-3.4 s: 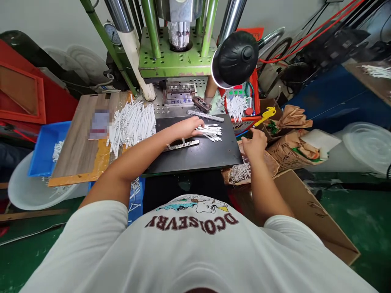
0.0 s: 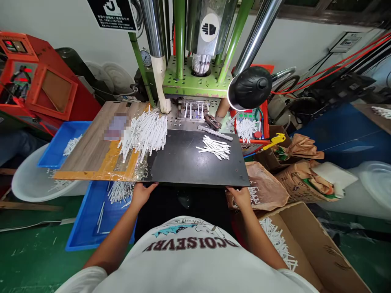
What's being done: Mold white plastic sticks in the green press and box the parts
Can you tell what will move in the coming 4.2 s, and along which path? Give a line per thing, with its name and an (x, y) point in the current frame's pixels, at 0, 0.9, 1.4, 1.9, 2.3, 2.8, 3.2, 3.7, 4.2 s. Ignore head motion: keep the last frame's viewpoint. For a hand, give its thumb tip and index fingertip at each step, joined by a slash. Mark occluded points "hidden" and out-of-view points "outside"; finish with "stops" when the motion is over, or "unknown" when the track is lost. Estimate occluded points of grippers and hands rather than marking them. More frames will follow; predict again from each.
slotted metal jig bar: (215, 133) (215, 133) (215, 133) (200, 147) (182, 163) (180, 166) (180, 166) (180, 166) (187, 163)
white plastic stick: hidden hidden hidden hidden hidden hidden (157, 147) (178, 141) (199, 156)
white plastic stick: hidden hidden hidden hidden hidden (142, 158) (141, 155) (162, 156) (181, 161)
left hand: (157, 181)/(154, 176) (158, 181)/(154, 175) (154, 191)/(149, 184) (178, 188)/(180, 182) (151, 154)/(152, 150) (146, 158)/(148, 155) (149, 153)/(148, 152) (171, 155)/(170, 155) (183, 161)/(185, 162)
right hand: (225, 185)/(231, 179) (227, 184)/(234, 178) (251, 175)/(252, 167) unknown

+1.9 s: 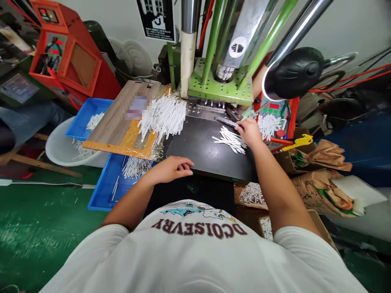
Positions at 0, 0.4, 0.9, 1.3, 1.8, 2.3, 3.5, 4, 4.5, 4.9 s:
slotted metal jig bar: (215, 136) (197, 149) (197, 150) (197, 150) (197, 150) (203, 149) stops
white plastic stick: hidden hidden hidden (172, 131) (194, 128) (214, 146) (212, 145) hidden hidden hidden
white plastic stick: hidden hidden (160, 138) (159, 135) (180, 139) (197, 147) stops
white plastic stick: hidden hidden hidden hidden hidden hidden (205, 118) (220, 146) (215, 149) hidden
white plastic stick: hidden hidden hidden hidden hidden hidden (199, 128) (196, 125) (189, 145) (192, 153)
left hand: (191, 172)/(192, 167) (166, 137)/(168, 133) (162, 140)/(164, 137) (166, 135)/(165, 134) (186, 140)/(186, 140) (197, 148)/(199, 149) (196, 125)/(195, 122) (192, 131)/(192, 130) (191, 145)/(194, 146) (192, 149)/(196, 152)

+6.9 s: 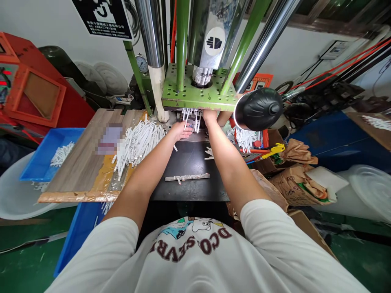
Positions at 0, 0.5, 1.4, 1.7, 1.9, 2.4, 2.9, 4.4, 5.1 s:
slotted metal jig bar: (195, 113) (196, 113) (195, 162) (195, 166) stops
slotted metal jig bar: (188, 177) (188, 177) (188, 177) (188, 177) (188, 177) (188, 177) (188, 177) (193, 126) (193, 114)
molded white sticks on runner: (191, 118) (193, 120) (187, 123) (186, 124) (187, 128) (220, 140) (226, 136) hidden hidden
left hand: (186, 120)/(190, 125) (193, 121)/(197, 121) (184, 131)/(185, 130) (179, 125)/(183, 132) (181, 129)/(185, 133) (216, 149)/(214, 151) (232, 156)/(227, 151) (173, 132)/(177, 129) (186, 114)/(182, 113)

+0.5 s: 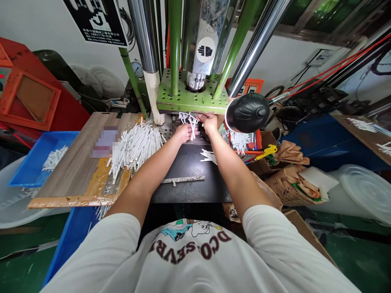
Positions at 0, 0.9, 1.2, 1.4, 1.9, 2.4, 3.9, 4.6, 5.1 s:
slotted metal jig bar: (192, 116) (191, 165) (191, 169) stops
slotted metal jig bar: (183, 179) (183, 179) (183, 179) (183, 179) (183, 179) (183, 179) (189, 130) (189, 117) (189, 117)
molded white sticks on runner: (189, 124) (183, 126) (182, 128) (184, 131) (215, 143) (220, 139) hidden hidden hidden
left hand: (189, 124)/(193, 125) (180, 134)/(181, 133) (175, 128)/(179, 135) (177, 132)/(182, 136) (212, 151)/(209, 154) (227, 158)/(222, 153) (169, 135)/(173, 132) (182, 117)/(179, 117) unknown
right hand: (194, 109)/(197, 116) (207, 170)/(207, 167) (199, 139)/(197, 139) (185, 118)/(186, 119) (229, 131)/(230, 136) (233, 129)/(231, 130) (206, 135)/(201, 132) (200, 117)/(202, 119) unknown

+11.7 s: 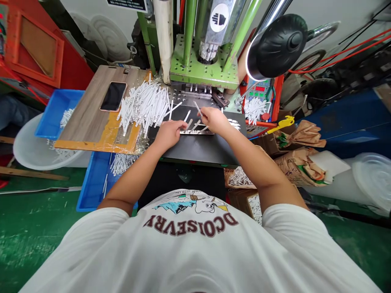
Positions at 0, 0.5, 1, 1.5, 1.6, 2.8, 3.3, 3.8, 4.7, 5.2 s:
bunch of molded white sticks: hidden hidden hidden (201, 87) (201, 87) (200, 73) (195, 82) (189, 93) (174, 96) (157, 113)
white plastic stick: (198, 108) (213, 122) hidden hidden hidden hidden hidden hidden hidden hidden
white plastic stick: (186, 117) (185, 126) (185, 126) hidden hidden hidden hidden hidden hidden hidden
left hand: (179, 130)/(188, 128) (184, 108)/(188, 106) (169, 109)/(173, 112) (197, 121)/(198, 122) (200, 121)/(201, 122) (195, 69)/(195, 71) unknown
right hand: (204, 117)/(198, 116) (209, 128)/(208, 125) (207, 133)/(200, 132) (224, 121)/(218, 117) (225, 121)/(219, 116) (204, 57)/(204, 64) unknown

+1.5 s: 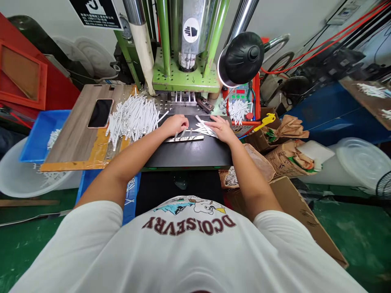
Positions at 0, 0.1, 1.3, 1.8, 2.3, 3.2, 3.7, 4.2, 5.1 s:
slotted metal jig bar: hidden hidden hidden hidden hidden hidden (178, 110) (185, 156) (187, 154)
bunch of molded white sticks: (185, 97) (185, 97) (183, 84) (179, 93) (174, 104) (160, 108) (145, 125) hidden hidden
white plastic runner: hidden hidden hidden hidden hidden (183, 104) (186, 111) (187, 152) hidden
left hand: (186, 128)/(187, 129) (189, 128)/(190, 129) (178, 80)/(179, 82) unknown
right hand: (212, 125)/(206, 121) (213, 125)/(206, 121) (185, 69)/(186, 76) unknown

